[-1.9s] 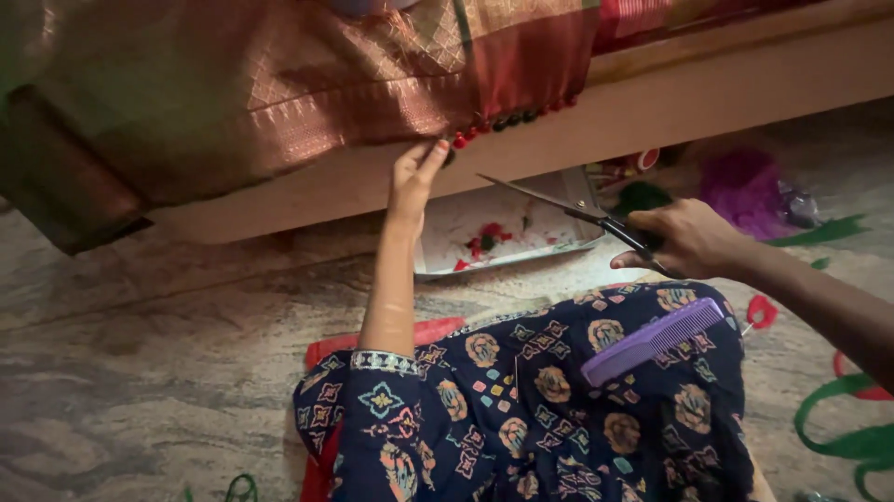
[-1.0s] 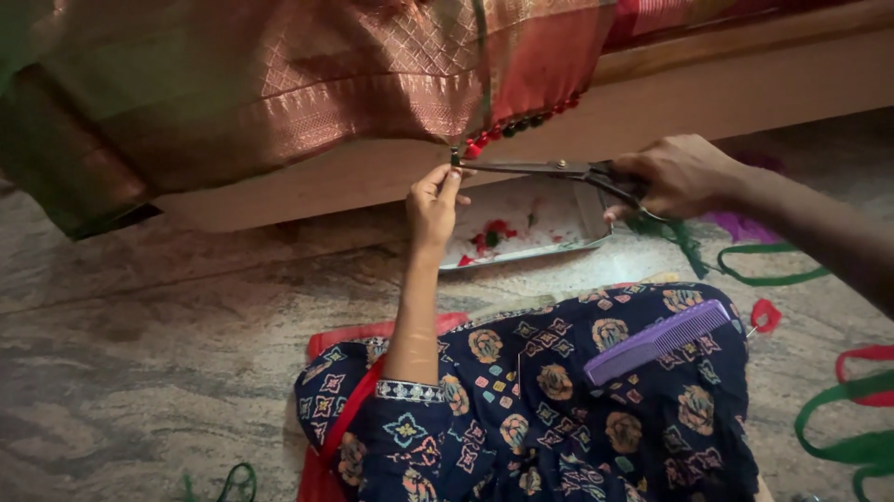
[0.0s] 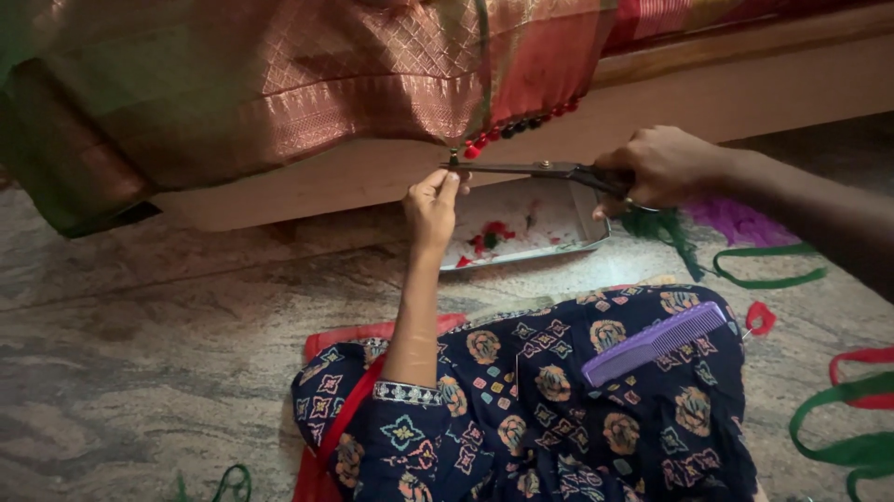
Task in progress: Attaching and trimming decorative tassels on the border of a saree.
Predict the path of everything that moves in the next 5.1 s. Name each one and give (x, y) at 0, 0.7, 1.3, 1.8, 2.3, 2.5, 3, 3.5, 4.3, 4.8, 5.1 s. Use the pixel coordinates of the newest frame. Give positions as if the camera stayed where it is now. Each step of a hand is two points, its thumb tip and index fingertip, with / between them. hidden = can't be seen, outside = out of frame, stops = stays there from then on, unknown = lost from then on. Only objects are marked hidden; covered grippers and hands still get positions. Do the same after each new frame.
large black-handled scissors: (550, 170) (556, 174) (565, 420) (565, 450) (559, 453) (562, 456) (558, 449) (552, 444) (568, 442) (571, 444) (564, 447)
small green thread offcut: hidden hidden (434, 224) (462, 231) (471, 233) stops
left hand: (453, 173)/(465, 172) (455, 168)/(461, 171) (428, 209)/(441, 210) (440, 229)/(440, 231) (440, 193)/(419, 194) (428, 143)/(422, 132) (414, 131)/(430, 129) (447, 145)/(450, 141) (421, 140)/(439, 132) (475, 144)/(478, 147) (454, 141)/(473, 138)
right hand: (596, 216)/(622, 193) (601, 220)/(623, 196) (607, 438)/(616, 424) (604, 485)/(605, 464) (626, 486)/(607, 458) (630, 485)/(602, 455) (624, 478)/(603, 452) (619, 473)/(595, 447) (612, 455)/(597, 447) (614, 457)/(598, 445) (626, 453)/(598, 447)

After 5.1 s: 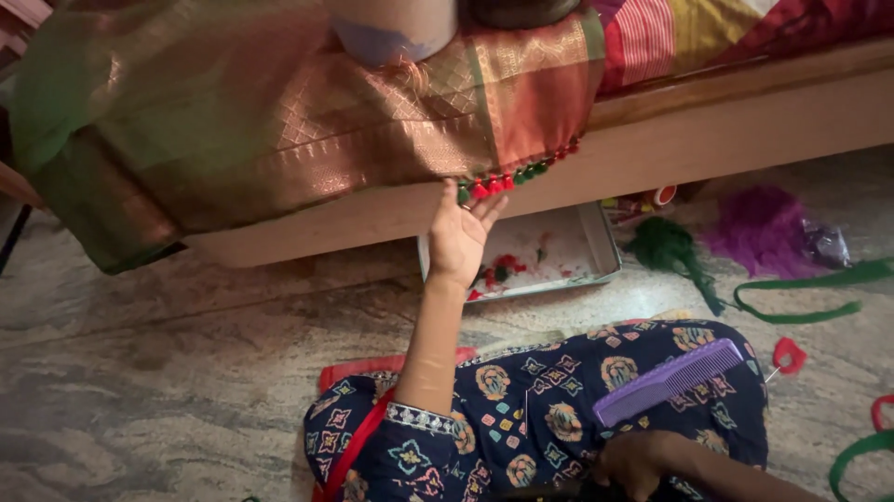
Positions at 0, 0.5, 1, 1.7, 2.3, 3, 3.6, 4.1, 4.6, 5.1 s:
large black-handled scissors: (570, 491) (568, 485) (563, 484) (561, 471) stops
green and copper saree with tassels: (310, 128) (310, 128) (310, 128) (301, 129) (322, 126) (315, 124) (294, 123) stops
left hand: (450, 187)/(470, 182) (423, 185)/(479, 173) (420, 188)/(459, 178) (459, 185)/(471, 189) (471, 197)/(485, 194) (520, 191)/(489, 186) (454, 197)/(454, 181) (453, 202)/(455, 184) (457, 181)/(452, 183) (469, 167)/(485, 159)
right hand: (639, 497)/(611, 489) outside/(608, 482) outside/(608, 484) (523, 334)/(515, 318) (471, 183)/(463, 197) (482, 191)/(472, 185) (465, 185)/(463, 191) (466, 192)/(458, 197) (542, 394)/(550, 392) (618, 490)/(624, 463)

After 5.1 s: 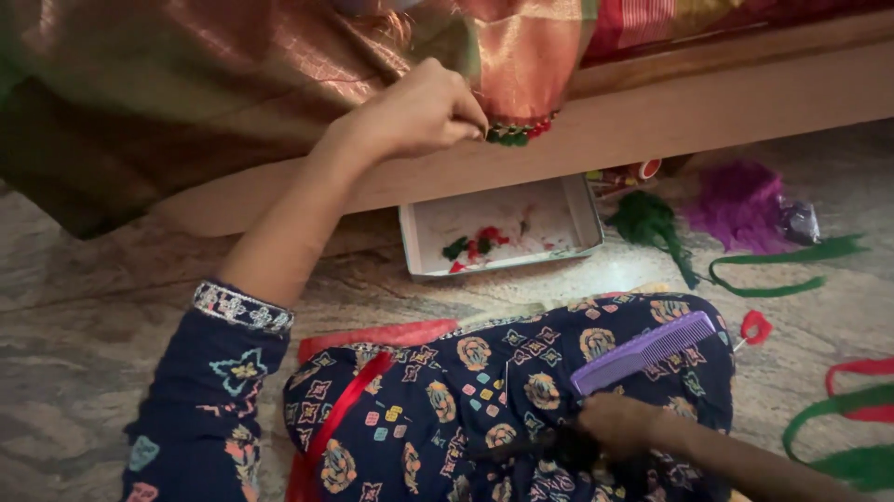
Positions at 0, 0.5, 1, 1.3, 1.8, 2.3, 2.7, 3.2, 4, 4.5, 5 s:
large black-handled scissors: (542, 446) (563, 231) (528, 179) (523, 177) (532, 173) (531, 178) (551, 182) (541, 181) (555, 181) (552, 179) (547, 180)
left hand: (464, 134)/(481, 126) (447, 101)/(461, 89) (447, 102)/(461, 90) (445, 103)/(461, 90) (445, 105)/(459, 92) (440, 104)/(453, 88) (433, 96)/(446, 81) (439, 110)/(453, 103) (436, 110)/(450, 104) (436, 111)/(450, 106) (434, 116)/(443, 116)
right hand: (599, 461)/(606, 436) (579, 294)/(598, 296) (549, 256)/(592, 252) (546, 252)/(589, 247) (547, 246)/(584, 242) (550, 242)/(585, 241) (554, 249)/(592, 250) (545, 250)/(593, 245) (551, 245)/(592, 238) (544, 245)/(588, 240) (544, 244)/(582, 239)

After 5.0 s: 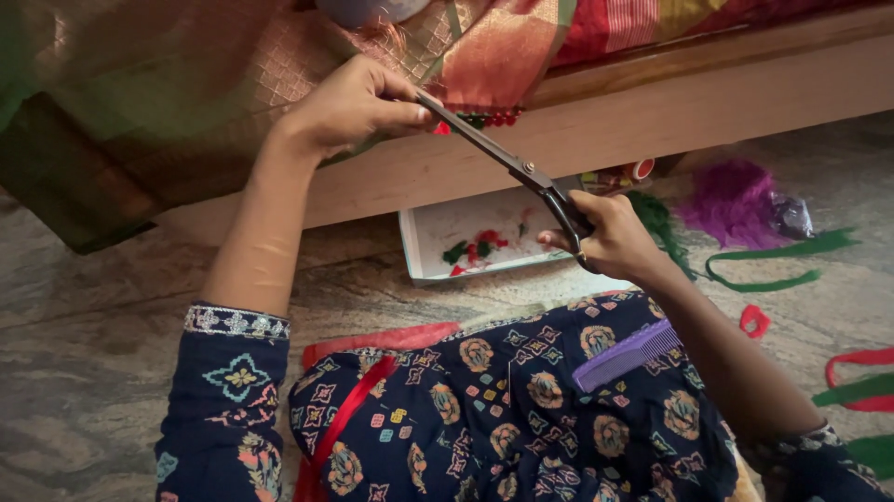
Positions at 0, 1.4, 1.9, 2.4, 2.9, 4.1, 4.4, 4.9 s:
large black-handled scissors: (524, 170) (582, 161) (569, 157) (557, 150) (557, 148) (555, 153) (556, 152) (562, 156)
green and copper saree with tassels: (289, 81) (278, 102) (280, 102) (283, 98) stops
left hand: (424, 119)/(434, 119) (439, 130)/(439, 129) (447, 145)/(437, 139) (447, 146)/(443, 143) stops
right hand: (539, 240)/(576, 234) (634, 213)/(630, 203) (630, 198)/(631, 161) (623, 182)/(616, 160) (619, 182)/(612, 170) (614, 188)/(613, 179) (622, 183)/(619, 173) (618, 192)/(614, 181)

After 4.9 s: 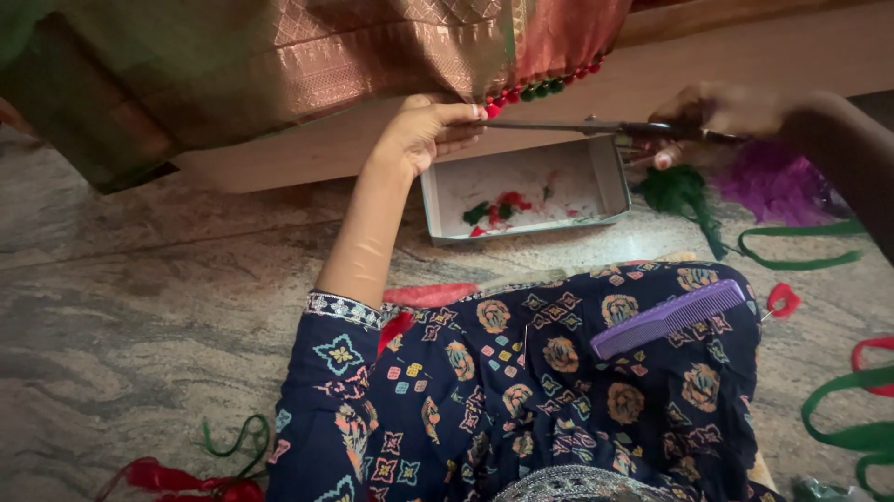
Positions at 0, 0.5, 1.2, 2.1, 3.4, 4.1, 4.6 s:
large black-handled scissors: (592, 128) (588, 139) (598, 169) (597, 135) (589, 132) (580, 126) (587, 136)
right hand: (651, 168)/(644, 158) (645, 181)/(641, 162) (653, 204)/(653, 189) (660, 173)/(660, 158) (651, 170)/(646, 156) (645, 160)/(635, 151) (647, 174)/(646, 163)

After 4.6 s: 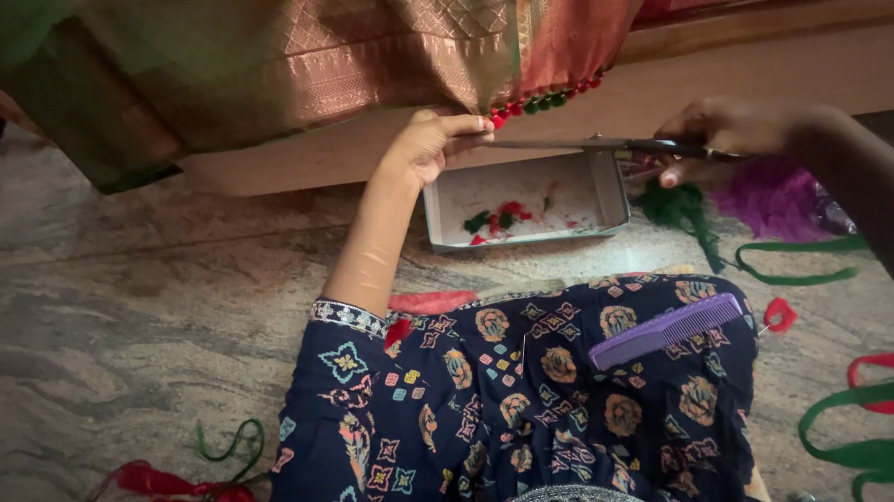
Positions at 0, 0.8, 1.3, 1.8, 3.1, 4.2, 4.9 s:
left hand: (485, 122)/(482, 120) (482, 119)/(481, 118) (483, 118)/(480, 116) (486, 118)/(484, 118) (486, 118)/(483, 118) (487, 118)/(484, 117) (478, 96)/(482, 106)
right hand: (657, 184)/(656, 174) (647, 175)/(639, 163) (655, 175)/(655, 166) (645, 172)/(642, 165) (644, 172)/(638, 158) (653, 175)/(645, 158) (662, 186)/(662, 167)

